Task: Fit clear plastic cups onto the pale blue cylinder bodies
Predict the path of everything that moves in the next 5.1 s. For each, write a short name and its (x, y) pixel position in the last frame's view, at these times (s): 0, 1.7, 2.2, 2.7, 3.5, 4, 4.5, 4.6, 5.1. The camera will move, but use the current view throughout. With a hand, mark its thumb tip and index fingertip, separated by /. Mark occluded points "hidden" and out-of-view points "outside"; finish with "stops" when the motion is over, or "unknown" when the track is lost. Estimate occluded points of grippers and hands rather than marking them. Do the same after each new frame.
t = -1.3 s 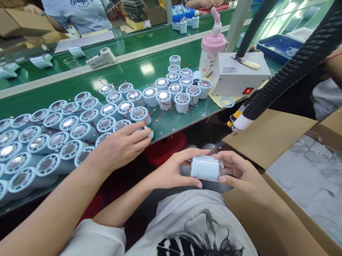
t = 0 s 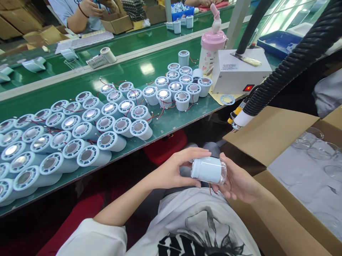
pale blue cylinder body: (206, 170) hidden (162, 60) stops
clear plastic cup: (214, 171) hidden (163, 64) stops
pale blue cylinder body: (141, 129) (141, 129) (141, 129) (165, 151) (198, 163) (201, 162) (203, 168) stops
clear plastic cup: hidden hidden hidden (234, 172) (209, 166) (209, 165) (211, 169) stops
right hand: (216, 152)/(211, 183) outside unknown

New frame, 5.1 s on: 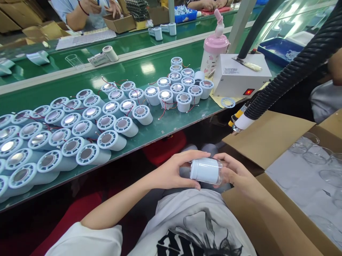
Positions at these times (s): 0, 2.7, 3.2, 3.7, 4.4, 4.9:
pale blue cylinder body: (205, 171) (127, 60) (148, 55) stops
clear plastic cup: (212, 172) (132, 67) (170, 64) stops
pale blue cylinder body: hidden (138, 133) (139, 132) (187, 168) (198, 165) (200, 161)
clear plastic cup: hidden hidden hidden (207, 151) (209, 168) (209, 163)
left hand: (202, 193)/(210, 155) (141, 72)/(131, 77) (148, 132)/(134, 127) (195, 160)/(197, 161) (200, 184)/(206, 154) (200, 177)/(203, 147)

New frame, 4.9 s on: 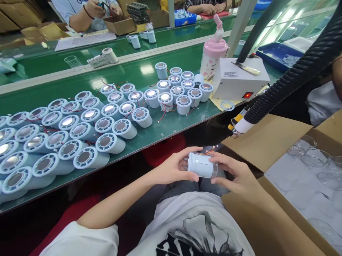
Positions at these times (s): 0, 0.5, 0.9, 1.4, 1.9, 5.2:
pale blue cylinder body: (200, 165) (229, 142) (210, 159) (209, 172) (208, 176) (159, 65)
clear plastic cup: (209, 167) (235, 147) (219, 161) (217, 174) (216, 178) (159, 69)
pale blue cylinder body: (142, 117) (142, 117) (142, 117) (142, 117) (142, 117) (164, 135)
left hand: (201, 182)/(203, 150) (232, 146)/(231, 133) (207, 175)/(215, 147) (203, 196)/(218, 158) (204, 202)/(217, 163) (168, 129)/(163, 129)
right hand: (212, 179)/(209, 162) (229, 155)/(237, 145) (218, 174)/(219, 157) (222, 185)/(219, 163) (225, 174)/(216, 167) (243, 179)/(232, 161)

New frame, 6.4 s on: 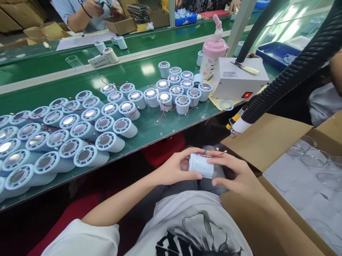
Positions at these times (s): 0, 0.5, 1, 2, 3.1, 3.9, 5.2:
pale blue cylinder body: (201, 166) (204, 169) (216, 152) (214, 164) (212, 175) (211, 175) hidden
clear plastic cup: (211, 169) (212, 171) (222, 157) (222, 167) (219, 178) (218, 177) hidden
left hand: (203, 179)/(206, 153) (203, 188)/(210, 152) (216, 159)/(218, 136) (210, 182)/(220, 151) (202, 199)/(219, 163) (209, 195)/(214, 157) unknown
right hand: (212, 179)/(208, 163) (217, 179)/(213, 163) (227, 163)/(227, 152) (223, 180)/(224, 163) (227, 159)/(218, 177) (219, 190)/(219, 167) unknown

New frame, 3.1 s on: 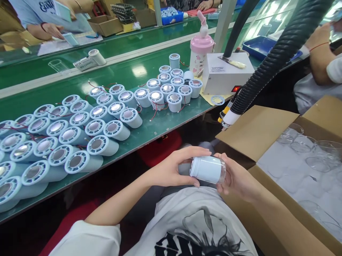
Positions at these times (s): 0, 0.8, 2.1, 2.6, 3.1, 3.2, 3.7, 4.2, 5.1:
pale blue cylinder body: (206, 169) (206, 169) hidden (144, 67) stops
clear plastic cup: (214, 171) (213, 170) hidden (145, 71) stops
pale blue cylinder body: (131, 117) (131, 117) (131, 117) (128, 121) (172, 155) (184, 165) (197, 164) (201, 160) (204, 169)
left hand: (199, 193)/(212, 156) (204, 188)/(208, 151) unknown
right hand: (219, 152)/(213, 170) (215, 183)/(213, 160) unknown

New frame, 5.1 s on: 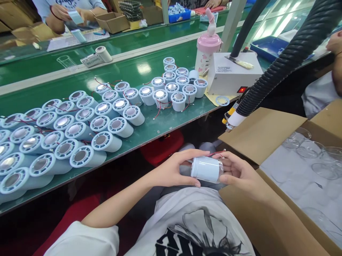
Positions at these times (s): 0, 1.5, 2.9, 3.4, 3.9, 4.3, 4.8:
pale blue cylinder body: (206, 169) (203, 166) hidden (142, 63) stops
clear plastic cup: (213, 171) (210, 167) hidden (142, 67) stops
pale blue cylinder body: (134, 115) (134, 115) (134, 115) (129, 118) (155, 131) (185, 167) (193, 166)
clear plastic cup: hidden hidden hidden hidden (233, 173) (206, 155) (204, 168)
left hand: (202, 191)/(211, 154) (204, 181)/(205, 152) unknown

